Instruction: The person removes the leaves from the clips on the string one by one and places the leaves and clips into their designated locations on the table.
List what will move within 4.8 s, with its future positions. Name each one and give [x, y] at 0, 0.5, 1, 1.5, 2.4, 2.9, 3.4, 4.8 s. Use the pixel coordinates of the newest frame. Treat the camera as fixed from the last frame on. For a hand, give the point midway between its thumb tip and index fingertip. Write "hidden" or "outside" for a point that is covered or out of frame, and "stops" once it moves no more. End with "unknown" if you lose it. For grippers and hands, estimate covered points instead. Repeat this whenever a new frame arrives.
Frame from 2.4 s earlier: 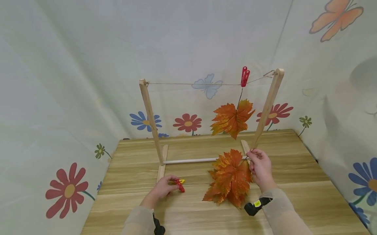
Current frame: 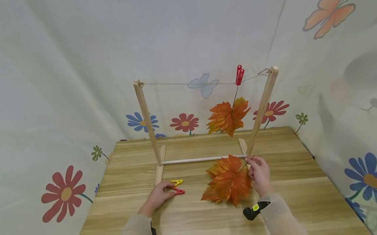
orange maple leaf: [230, 178] [229, 181] [229, 185] [229, 187] [226, 187] stops
left hand: [172, 188] [172, 188] [172, 187] [172, 186] [172, 186] [172, 185] [171, 183] [176, 163]
right hand: [244, 158] [244, 162] [245, 167] [244, 169] [244, 172] [245, 173] [246, 173] [244, 161]

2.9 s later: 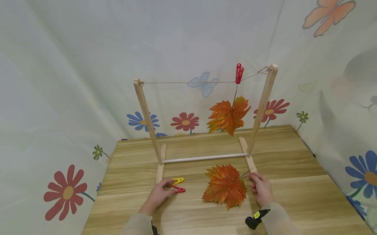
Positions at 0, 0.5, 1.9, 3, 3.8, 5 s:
left hand: [173, 184] [171, 182] [176, 162] [178, 140] [184, 124] [190, 105]
right hand: [245, 172] [246, 172] [244, 160] [244, 138] [244, 122] [243, 107]

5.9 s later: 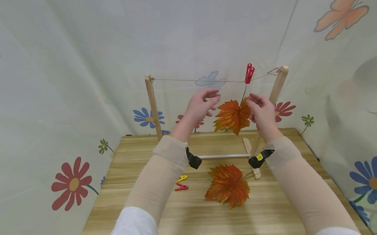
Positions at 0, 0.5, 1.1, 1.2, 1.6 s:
left hand: [216, 94] [225, 88] [236, 86] [238, 85] [241, 79]

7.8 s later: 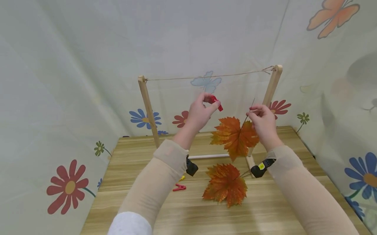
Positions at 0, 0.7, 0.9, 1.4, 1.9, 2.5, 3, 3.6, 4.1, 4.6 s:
red clothespin: [217, 103] [213, 121] [211, 124] [208, 133] [202, 148] [201, 161] [196, 170] [190, 176] [183, 184] [181, 192]
orange maple leaf: [236, 136] [237, 143] [236, 145] [233, 153] [231, 159] [229, 163] [228, 170] [228, 177] [228, 180] [227, 182]
left hand: [213, 101] [209, 116] [207, 120] [203, 131] [197, 144] [196, 158] [190, 168] [184, 174] [177, 182] [176, 189]
right hand: [244, 111] [243, 119] [244, 122] [246, 130] [246, 137] [246, 141] [244, 148] [243, 154] [243, 159] [243, 160]

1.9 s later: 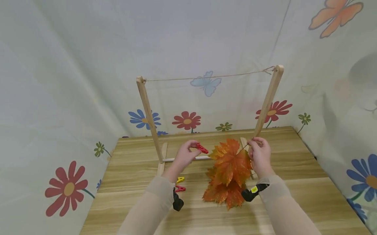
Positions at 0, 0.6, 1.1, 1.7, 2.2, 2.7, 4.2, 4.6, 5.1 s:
red clothespin: [202, 149] [201, 162] [196, 171] [190, 177] [182, 186] [181, 193] [179, 196] stops
orange maple leaf: [231, 161] [230, 165] [228, 171] [228, 178] [228, 182] [227, 184] stops
left hand: [197, 145] [195, 159] [190, 169] [184, 176] [176, 183] [176, 190] [172, 193] stops
right hand: [246, 139] [246, 142] [244, 149] [244, 155] [244, 160] [243, 162] [242, 167] [244, 167] [250, 170]

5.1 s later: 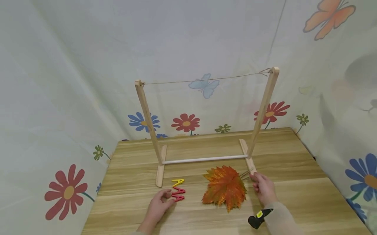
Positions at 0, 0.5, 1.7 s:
left hand: [171, 192] [166, 186] [145, 169]
right hand: [250, 171] [255, 174] [272, 161]

